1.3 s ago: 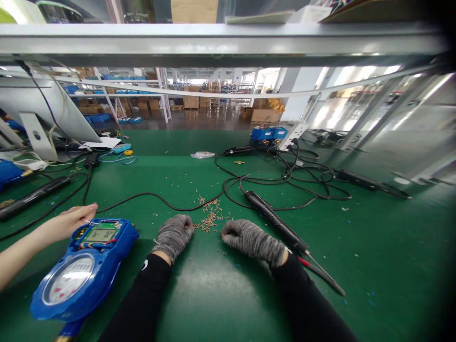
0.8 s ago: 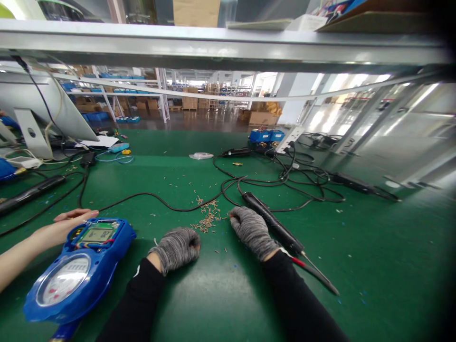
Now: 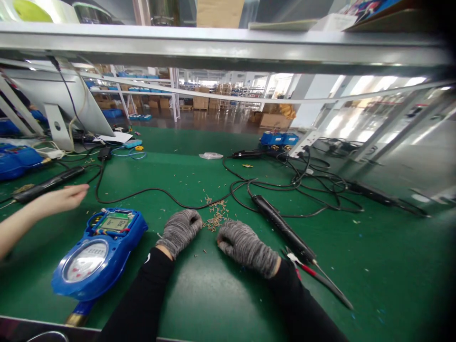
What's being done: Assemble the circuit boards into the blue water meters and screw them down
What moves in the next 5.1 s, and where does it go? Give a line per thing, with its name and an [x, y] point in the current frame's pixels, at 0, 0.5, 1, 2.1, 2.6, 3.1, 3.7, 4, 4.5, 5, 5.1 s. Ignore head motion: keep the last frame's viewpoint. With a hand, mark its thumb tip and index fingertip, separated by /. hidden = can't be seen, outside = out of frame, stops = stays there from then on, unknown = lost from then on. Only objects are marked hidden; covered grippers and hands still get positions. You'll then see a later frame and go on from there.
left hand: [200, 221]/[199, 222] [200, 218]/[198, 214] [201, 229]/[199, 225] [208, 239]/[210, 237] [195, 224]/[197, 218] [198, 225]/[199, 222] [210, 251]/[211, 249] [207, 230]/[209, 229] [196, 223]/[199, 217] [200, 222]/[200, 223] [201, 224]/[200, 227]
right hand: [221, 241]/[220, 240] [241, 223]/[237, 220] [229, 233]/[229, 234] [220, 246]/[218, 245] [237, 217]/[234, 211] [227, 235]/[227, 235] [234, 218]/[231, 214] [233, 219]/[232, 219] [230, 238]/[228, 238] [235, 218]/[233, 219] [237, 216]/[234, 215]

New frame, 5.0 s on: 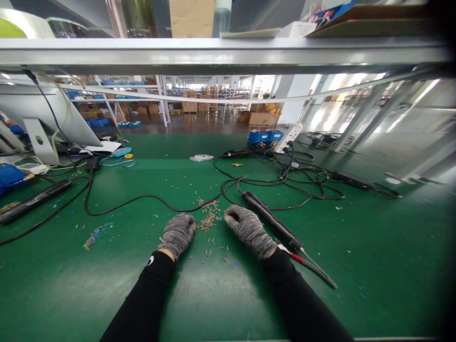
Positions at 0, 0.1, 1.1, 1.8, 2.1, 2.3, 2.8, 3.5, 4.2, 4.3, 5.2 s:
right hand: [226, 216]/[225, 217] [229, 215]/[226, 214] [233, 222]/[235, 223] [215, 243]/[215, 239] [217, 227]/[217, 226] [217, 226]/[217, 225] [218, 224]/[218, 223] [215, 223]/[216, 223] [214, 229]/[216, 229] [218, 221]/[219, 223] [214, 229]/[214, 229]

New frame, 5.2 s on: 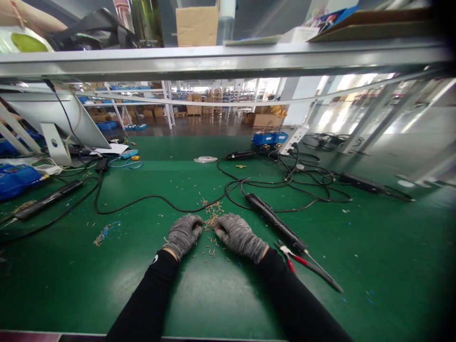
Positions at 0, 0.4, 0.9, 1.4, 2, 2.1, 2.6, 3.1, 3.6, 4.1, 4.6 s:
left hand: [200, 229]/[202, 223] [202, 228]/[203, 226] [201, 245]/[202, 244] [207, 239]/[212, 236] [200, 229]/[203, 225] [201, 230]/[203, 225] [203, 228]/[205, 225] [204, 227]/[204, 226] [207, 247]/[209, 246] [203, 224]/[204, 223] [203, 225]/[203, 223]
right hand: [218, 229]/[218, 229] [220, 238]/[219, 238] [216, 226]/[216, 225] [218, 235]/[218, 234] [218, 226]/[216, 224] [218, 225]/[217, 224] [220, 226]/[218, 224] [220, 225]/[218, 224] [225, 225]/[223, 224] [229, 227]/[227, 225] [227, 226]/[227, 227]

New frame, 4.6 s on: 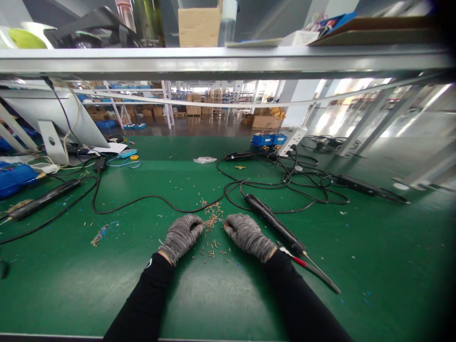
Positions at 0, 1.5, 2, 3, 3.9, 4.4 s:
left hand: [202, 226]/[202, 224] [208, 231]/[207, 225] [206, 228]/[206, 226] [201, 225]/[200, 225] [203, 233]/[202, 234] [204, 233]/[205, 229]
right hand: [226, 227]/[227, 228] [219, 228]/[216, 219] [217, 229]/[215, 220] [222, 226]/[220, 221] [214, 238]/[214, 239] [217, 229]/[215, 227]

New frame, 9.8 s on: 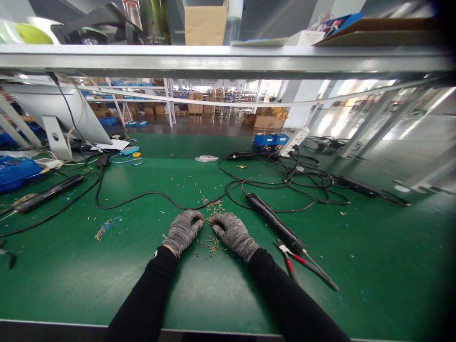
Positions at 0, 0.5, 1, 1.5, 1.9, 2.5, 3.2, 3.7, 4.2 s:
right hand: [216, 226]/[213, 223] [216, 226]/[216, 225] [217, 226]/[215, 223] [217, 227]/[217, 226] [217, 226]/[214, 222] [215, 226]/[214, 228] [221, 217]/[219, 217] [219, 223]/[216, 220] [215, 224]/[214, 224]

